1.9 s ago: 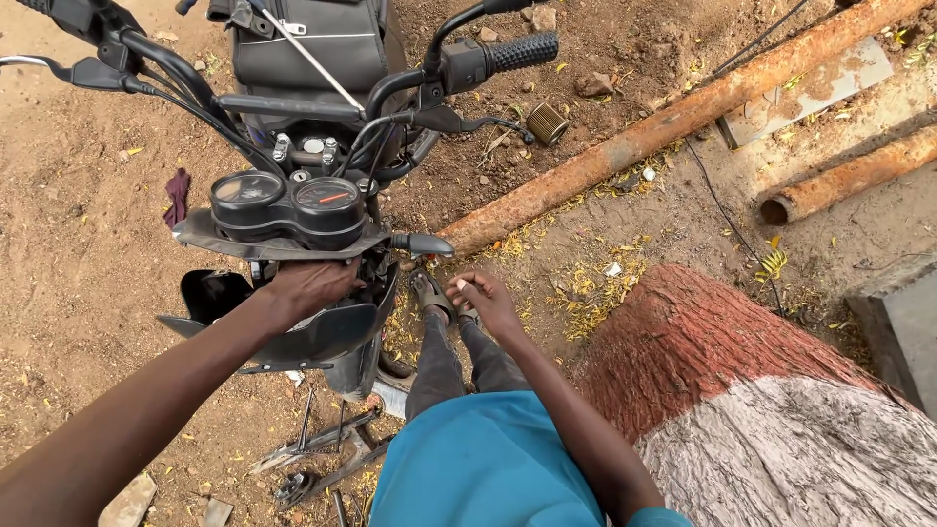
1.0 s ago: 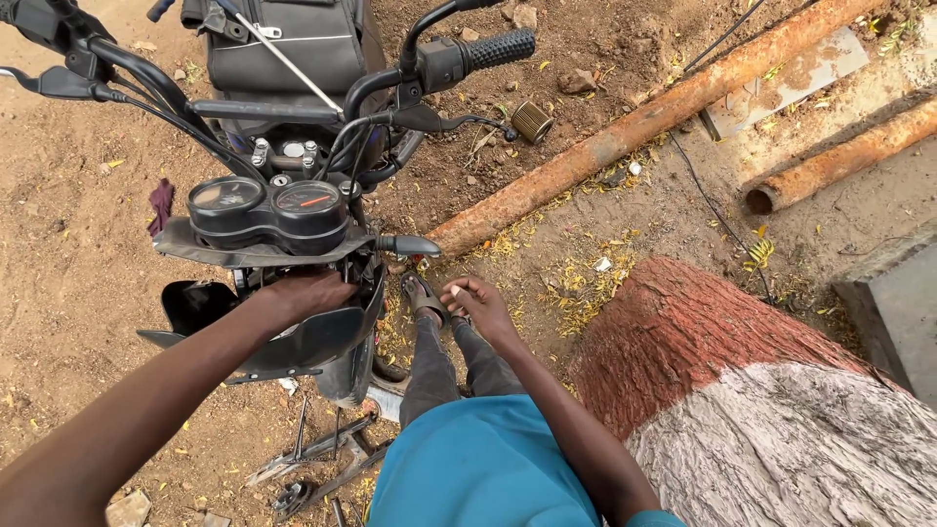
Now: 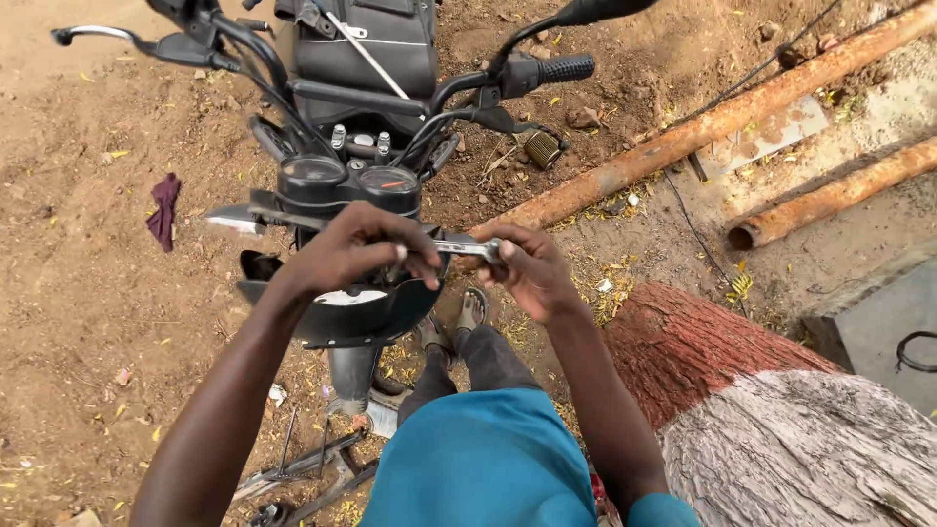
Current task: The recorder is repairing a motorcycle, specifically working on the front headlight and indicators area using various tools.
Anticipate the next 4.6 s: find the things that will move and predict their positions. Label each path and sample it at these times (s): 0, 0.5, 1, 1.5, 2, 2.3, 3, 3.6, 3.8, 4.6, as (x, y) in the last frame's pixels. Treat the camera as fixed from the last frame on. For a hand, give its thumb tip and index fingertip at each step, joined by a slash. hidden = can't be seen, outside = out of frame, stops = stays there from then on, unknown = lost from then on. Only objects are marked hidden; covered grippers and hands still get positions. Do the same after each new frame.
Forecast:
small steel spanner: (460, 247) (437, 259) (430, 241) (428, 244) (425, 243) (422, 246) (417, 253) hidden hidden (418, 259)
left hand: (400, 261)/(433, 260) (365, 275)/(366, 276) (363, 276)/(365, 275) (347, 277)/(348, 275) (375, 282)/(372, 279) (382, 284)/(378, 280) (392, 283)/(416, 238) (392, 291)/(408, 263) (394, 293)/(401, 277) (390, 285)/(414, 255)
right hand: (504, 243)/(483, 236) (456, 273)/(456, 259) (433, 248)/(441, 238) (430, 244)/(438, 233) (429, 242)/(435, 237) (425, 241)/(430, 239) (424, 248)/(430, 246) (417, 280)/(422, 268) (419, 278)/(423, 266) (422, 264)/(425, 255)

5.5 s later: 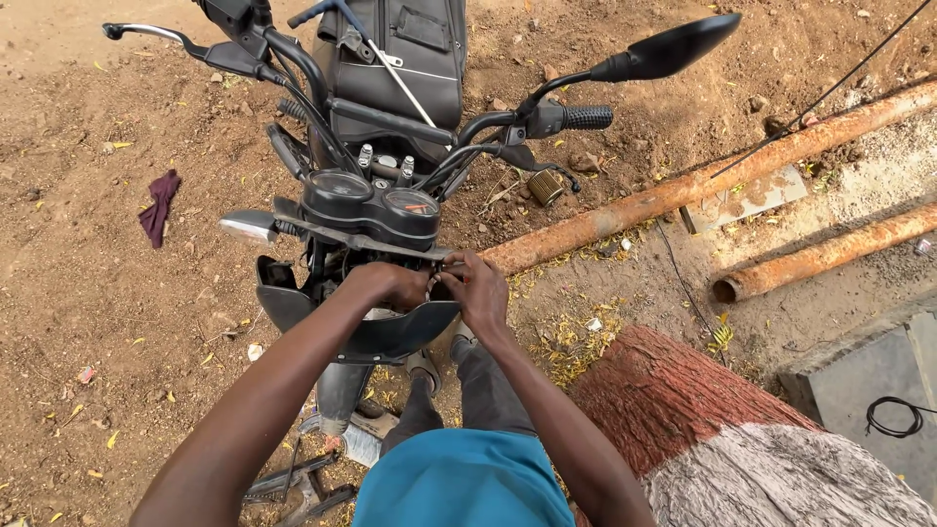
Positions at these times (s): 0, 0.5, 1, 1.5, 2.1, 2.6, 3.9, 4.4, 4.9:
left hand: (401, 303)/(418, 270) (382, 302)/(394, 273) (424, 301)/(428, 271) (430, 295)/(425, 279) (424, 287)/(415, 289) (415, 289)/(409, 288) (424, 288)/(408, 301) (423, 299)/(427, 292) (420, 318)/(430, 272)
right hand: (442, 277)/(450, 264) (434, 300)/(439, 284) (434, 293)/(441, 284) (433, 296)/(435, 293) (431, 284)/(429, 285) (429, 286)/(426, 289) (430, 297)/(429, 281) (438, 289)/(440, 286) (441, 289)/(453, 295)

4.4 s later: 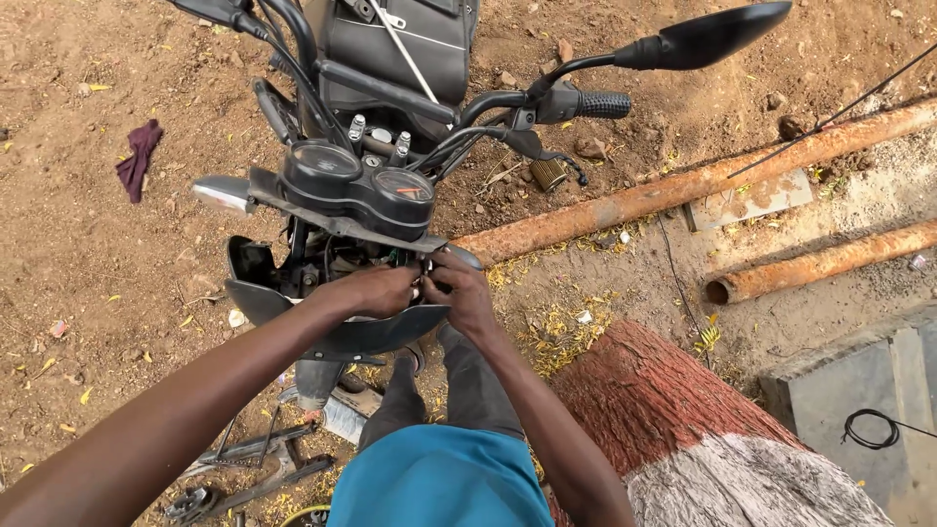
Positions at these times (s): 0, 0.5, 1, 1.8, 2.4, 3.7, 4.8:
small steel spanner: (425, 269) (430, 270) (432, 269) (432, 265) (427, 273) (444, 269) (436, 261)
left hand: (409, 291)/(415, 282) (405, 311)/(419, 261) (408, 311)/(427, 257) (403, 314)/(403, 301) (399, 313)/(400, 302) (401, 310)/(383, 300) (393, 259)/(404, 254)
right hand: (426, 281)/(428, 279) (429, 282)/(442, 289) (429, 281)/(437, 286) (438, 266)/(444, 251) (424, 283)/(429, 264) (438, 279)/(430, 269) (439, 283)/(444, 259)

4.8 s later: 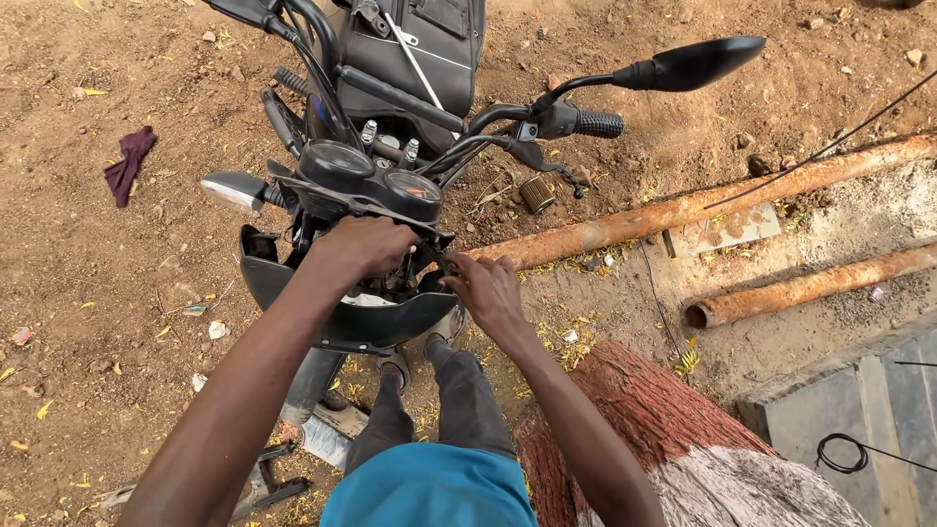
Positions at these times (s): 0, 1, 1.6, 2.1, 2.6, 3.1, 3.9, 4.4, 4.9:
left hand: (402, 253)/(410, 250) (397, 255)/(408, 243) (405, 210)/(408, 210) (404, 213)/(412, 209) (404, 212)/(415, 206) (402, 210)/(415, 204) stops
right hand: (444, 280)/(448, 258) (435, 275)/(438, 253) (433, 271)/(440, 246) (426, 284)/(429, 255) (418, 301)/(410, 293) (453, 295)/(445, 279) (447, 267)/(441, 255) (442, 255)/(438, 246) (436, 263)/(448, 249)

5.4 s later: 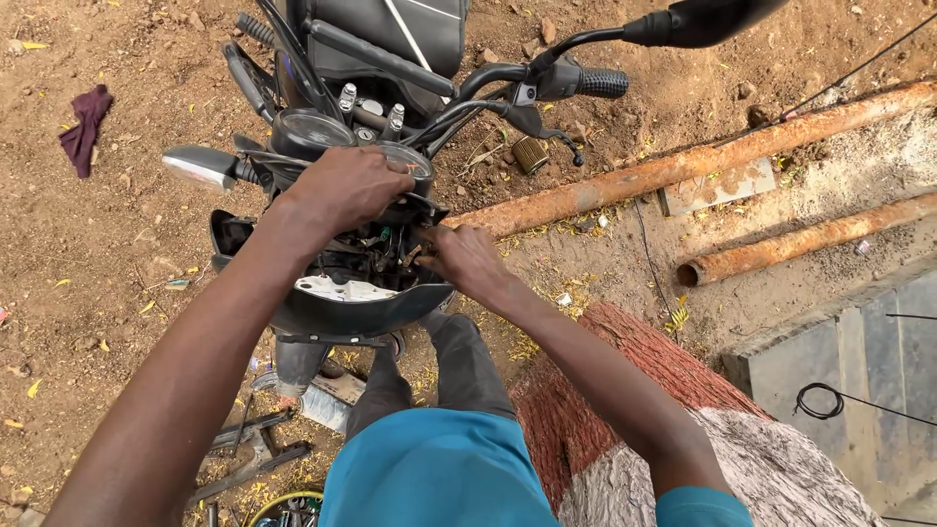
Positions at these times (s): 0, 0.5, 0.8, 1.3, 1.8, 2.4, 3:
small steel spanner: hidden hidden hidden (454, 249) (434, 241) hidden hidden
right hand: (422, 262)/(423, 233) (411, 274)/(419, 270) (409, 273)/(415, 273) (460, 270)/(450, 236) (436, 260)/(437, 229) (434, 251)/(431, 221) (425, 248)/(424, 226)

